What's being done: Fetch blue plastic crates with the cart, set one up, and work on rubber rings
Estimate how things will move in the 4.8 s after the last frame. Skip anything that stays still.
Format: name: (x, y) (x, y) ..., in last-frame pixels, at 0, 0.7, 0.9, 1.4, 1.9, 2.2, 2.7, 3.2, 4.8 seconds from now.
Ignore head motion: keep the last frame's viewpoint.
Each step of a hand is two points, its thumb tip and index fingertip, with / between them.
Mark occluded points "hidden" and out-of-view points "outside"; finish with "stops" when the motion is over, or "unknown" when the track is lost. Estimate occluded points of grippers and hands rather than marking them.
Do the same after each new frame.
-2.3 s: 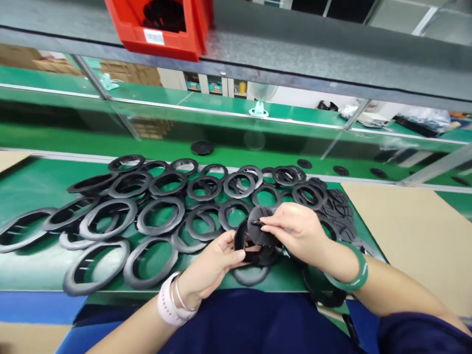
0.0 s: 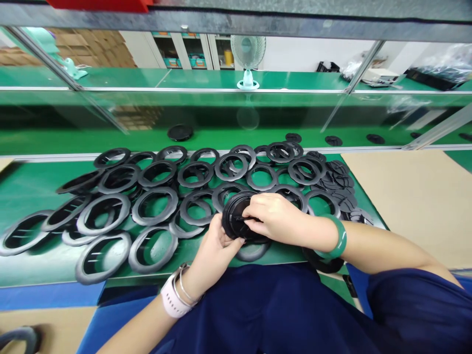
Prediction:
black plastic ring: (242, 216) (238, 214) (238, 214) (239, 216) (236, 217) (235, 216) (238, 222) (237, 225) (202, 127)
black ribbed disc insert: (243, 218) (238, 216) (238, 216) (239, 218) (237, 220) (234, 220) (238, 225) (238, 229) (202, 126)
left hand: (245, 236)/(235, 220) (248, 237)/(234, 217) (248, 236)/(233, 218) (247, 239)/(233, 220) (245, 240)/(231, 219) (243, 237)/(229, 216) (245, 241)/(226, 211) (229, 223)/(225, 218) unknown
right hand: (246, 220)/(245, 218) (243, 220)/(245, 221) (244, 219)/(246, 220) (243, 220)/(244, 220) (243, 222)/(235, 214) (245, 221)/(232, 210) (244, 203)/(247, 200) (235, 231)/(239, 207) (209, 134)/(205, 129)

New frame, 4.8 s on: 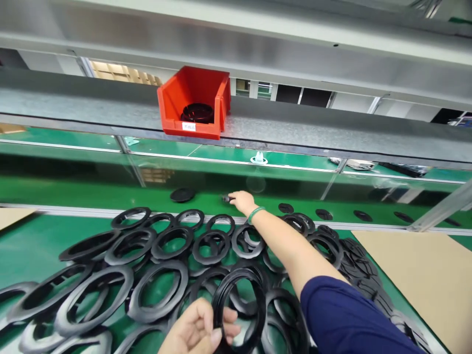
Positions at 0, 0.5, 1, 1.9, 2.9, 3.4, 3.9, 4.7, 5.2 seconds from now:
black plastic ring: hidden hidden (241, 304) (268, 314) (267, 311) (268, 315) (266, 312) (267, 313) (266, 316)
black ribbed disc insert: (286, 207) (284, 207) (283, 197) (291, 327) (284, 321) (286, 327) (286, 322) (284, 321) (283, 327)
right hand: (231, 203)/(228, 198) (285, 208)/(282, 205) (280, 199)/(278, 198) (285, 324)/(278, 323) (277, 323)/(275, 323) (276, 321)/(273, 320) (277, 323)/(278, 326) (274, 319)/(272, 319) (273, 323)/(262, 307)

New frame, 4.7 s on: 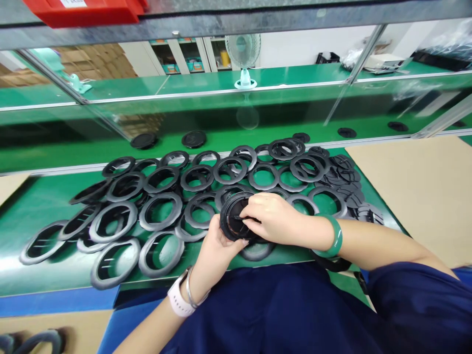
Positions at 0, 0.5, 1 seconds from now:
left hand: (250, 238)/(233, 220) (249, 239)/(231, 218) (244, 235)/(223, 213)
right hand: (244, 219)/(243, 219) (243, 221)/(235, 213) (246, 202)/(242, 190)

